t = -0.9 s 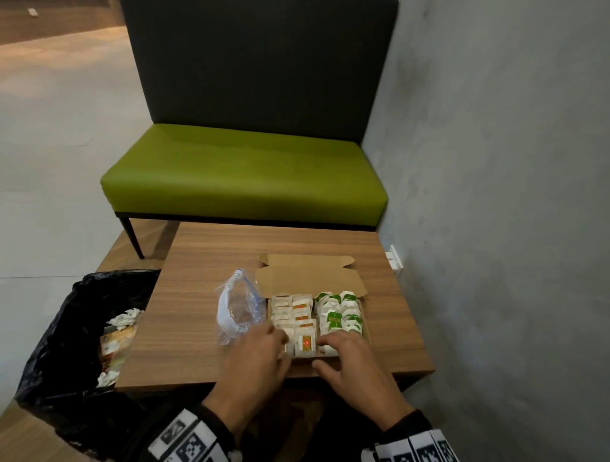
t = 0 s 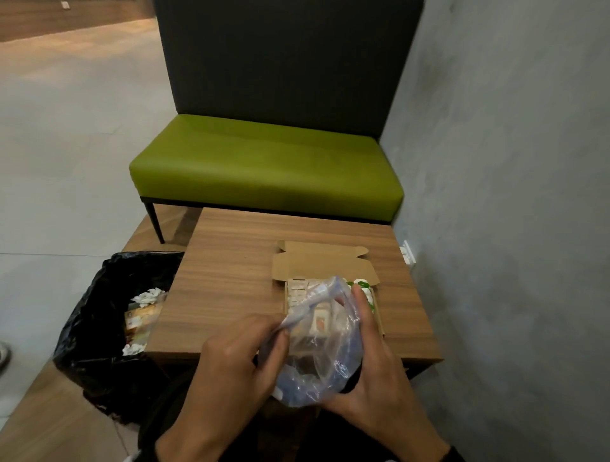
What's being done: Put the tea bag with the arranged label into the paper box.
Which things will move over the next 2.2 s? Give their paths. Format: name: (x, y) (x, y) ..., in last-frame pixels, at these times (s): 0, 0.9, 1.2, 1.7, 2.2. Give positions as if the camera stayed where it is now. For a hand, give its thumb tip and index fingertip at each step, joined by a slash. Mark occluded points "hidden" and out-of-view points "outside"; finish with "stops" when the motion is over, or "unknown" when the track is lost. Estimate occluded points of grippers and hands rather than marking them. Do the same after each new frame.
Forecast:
clear plastic bag: (317, 343) (295, 348) (302, 352) (312, 347) hidden
left hand: (291, 337)/(299, 326) (295, 363)/(318, 338) (316, 368)/(328, 318) (321, 363)/(332, 338) (189, 327)/(190, 312)
right hand: (301, 399)/(357, 284) (326, 376)/(329, 340) (304, 384)/(308, 370) (318, 368)/(307, 361) (332, 386)/(324, 387)

